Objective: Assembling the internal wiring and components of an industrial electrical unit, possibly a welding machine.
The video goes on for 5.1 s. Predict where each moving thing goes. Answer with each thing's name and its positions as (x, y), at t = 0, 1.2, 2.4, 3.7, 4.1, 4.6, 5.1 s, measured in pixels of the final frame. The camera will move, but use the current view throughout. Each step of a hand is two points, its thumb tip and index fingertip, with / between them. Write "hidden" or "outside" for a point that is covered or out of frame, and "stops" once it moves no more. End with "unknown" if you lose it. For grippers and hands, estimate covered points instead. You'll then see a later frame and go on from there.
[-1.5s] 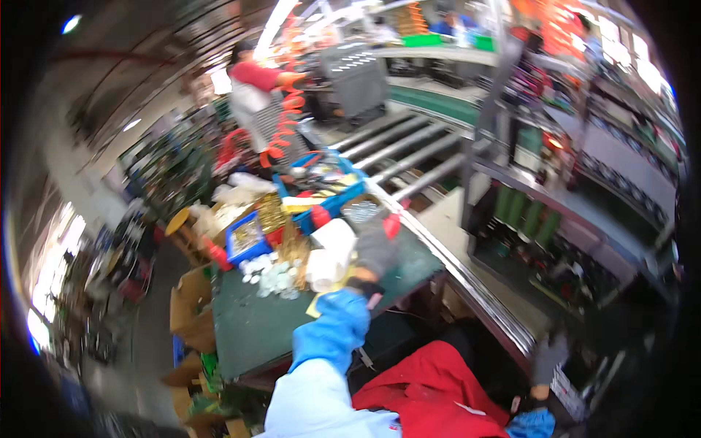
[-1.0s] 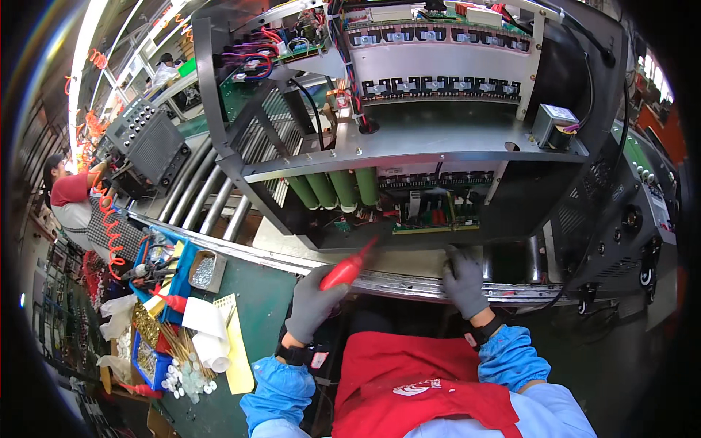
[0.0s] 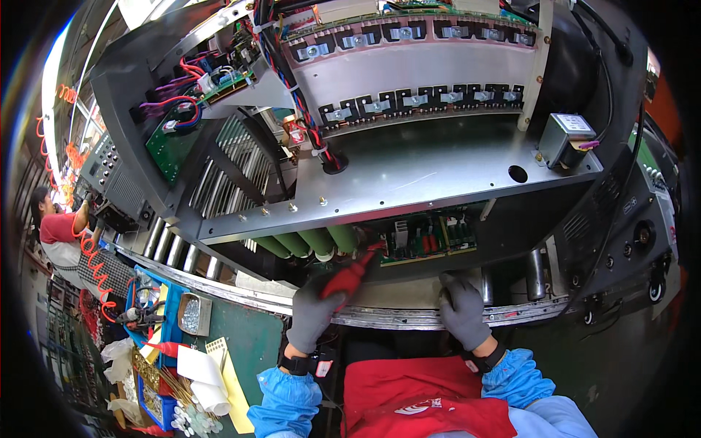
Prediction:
red squeeze bottle with nozzle: (346, 280) (346, 277) (340, 279) (344, 290) (341, 291) (350, 317) (471, 289)
left hand: (342, 296)/(334, 276) (341, 293)/(335, 274) (334, 295)/(329, 272) (339, 304)/(333, 284) (337, 305)/(331, 287) (346, 328)/(343, 310) (435, 326)/(438, 306)
right hand: (445, 295)/(444, 277) (445, 295)/(443, 277) (446, 293)/(445, 275) (447, 294)/(445, 275) (445, 295)/(444, 275) (444, 298)/(444, 281) (470, 312)/(477, 289)

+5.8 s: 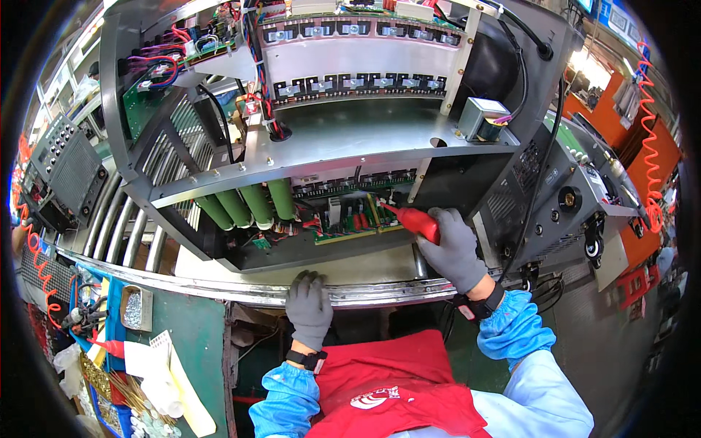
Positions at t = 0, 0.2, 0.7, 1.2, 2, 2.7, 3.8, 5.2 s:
red squeeze bottle with nozzle: (417, 222) (415, 223) (420, 221) (423, 221) (433, 222) (426, 252) (426, 242) (410, 232)
right hand: (422, 236)/(431, 214) (417, 235)/(426, 213) (423, 232)/(432, 212) (425, 233)/(435, 214) (436, 234)/(446, 217) (427, 267)/(438, 247) (427, 256)/(443, 236) (414, 239)/(425, 232)

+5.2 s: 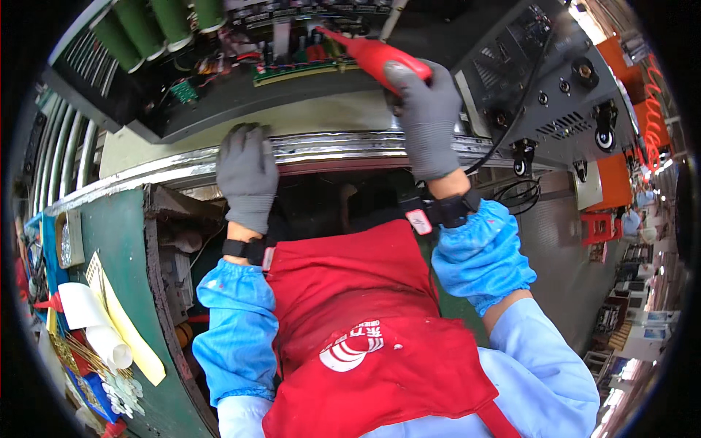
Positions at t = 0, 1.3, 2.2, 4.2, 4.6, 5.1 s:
red squeeze bottle with nozzle: (387, 61) (327, 29) (364, 44) (372, 159) (438, 67) (402, 42)
left hand: (265, 141)/(260, 126) (283, 143)/(274, 126) (291, 146)/(285, 130) (340, 196)/(343, 186) (265, 187)/(247, 160) (249, 188)/(231, 163)
right hand: (393, 66)/(406, 67) (318, 39)/(340, 19) (380, 41)/(377, 43) (393, 167)/(374, 158) (440, 77)/(454, 66) (403, 51)/(412, 40)

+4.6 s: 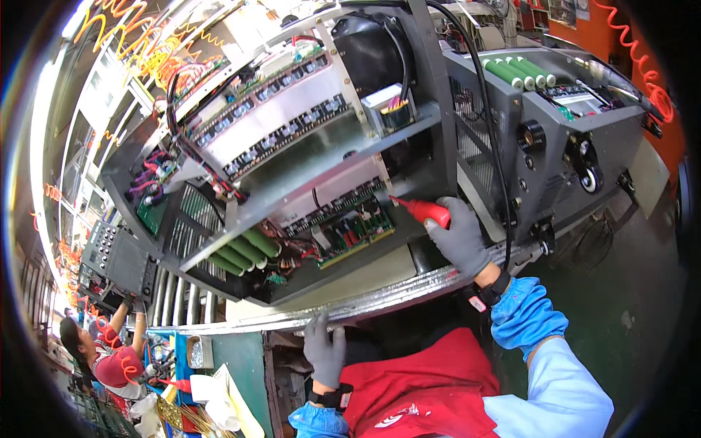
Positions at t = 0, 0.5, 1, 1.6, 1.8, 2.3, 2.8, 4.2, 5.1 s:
red squeeze bottle with nozzle: (428, 212) (401, 191) (393, 187) (389, 188) (389, 188) (390, 187) (389, 185) (399, 185) (337, 324)
left hand: (340, 329)/(326, 314) (333, 329)/(318, 315) (335, 329)/(318, 316) (335, 329)/(318, 316) (336, 329)/(319, 316) (335, 328)/(319, 316) (336, 329)/(319, 315) (335, 328)/(317, 316) (346, 320)/(363, 314)
right hand: (432, 221)/(442, 202) (403, 210)/(408, 195) (395, 206)/(396, 188) (393, 206)/(396, 190) (392, 204)/(396, 189) (393, 204)/(396, 190) (390, 205)/(393, 189) (400, 202)/(404, 189) (365, 331)/(362, 303)

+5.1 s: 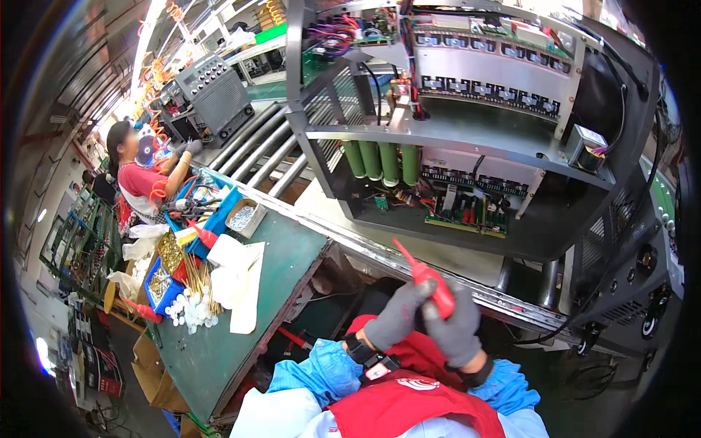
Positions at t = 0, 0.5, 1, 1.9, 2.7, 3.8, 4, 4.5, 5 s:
red squeeze bottle with nozzle: (433, 287) (273, 234) (264, 246) stops
left hand: (425, 284)/(438, 289) (287, 237)/(275, 231) (388, 196)/(399, 189) (397, 196)/(404, 186) (423, 194)/(426, 188) (442, 195)/(439, 190) (397, 194)/(408, 189) (419, 203)/(427, 193) (424, 204)/(430, 193)
right hand: (432, 306)/(450, 281) (436, 264)/(443, 246) (449, 263)/(453, 247) (401, 108)/(402, 107) (416, 110)/(410, 110) (445, 118)/(441, 106) (408, 109)/(407, 110) (424, 100)/(426, 117) (419, 98)/(424, 111)

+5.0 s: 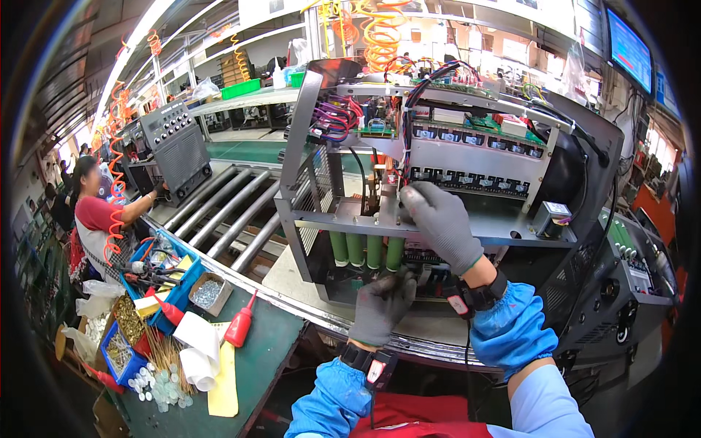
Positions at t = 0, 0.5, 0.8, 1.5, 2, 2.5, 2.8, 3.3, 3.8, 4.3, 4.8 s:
left hand: (402, 282)/(406, 272) (394, 279)/(401, 265) (390, 286)/(391, 272) (377, 281)/(383, 269) (384, 285)/(385, 273) (362, 275)/(368, 263) (358, 275)/(361, 261) (364, 272)/(371, 263) (351, 264)/(359, 257) (350, 261)/(359, 260) (347, 267)/(354, 266)
right hand: (411, 189)/(409, 199) (410, 188)/(409, 200) (413, 186)/(412, 194) (393, 194)/(389, 194) (396, 197)/(392, 196) (404, 191)/(398, 191) (371, 199)/(370, 191) (377, 196)/(373, 197) (371, 194)/(368, 192) (351, 205)/(348, 198) (346, 195)/(346, 197)

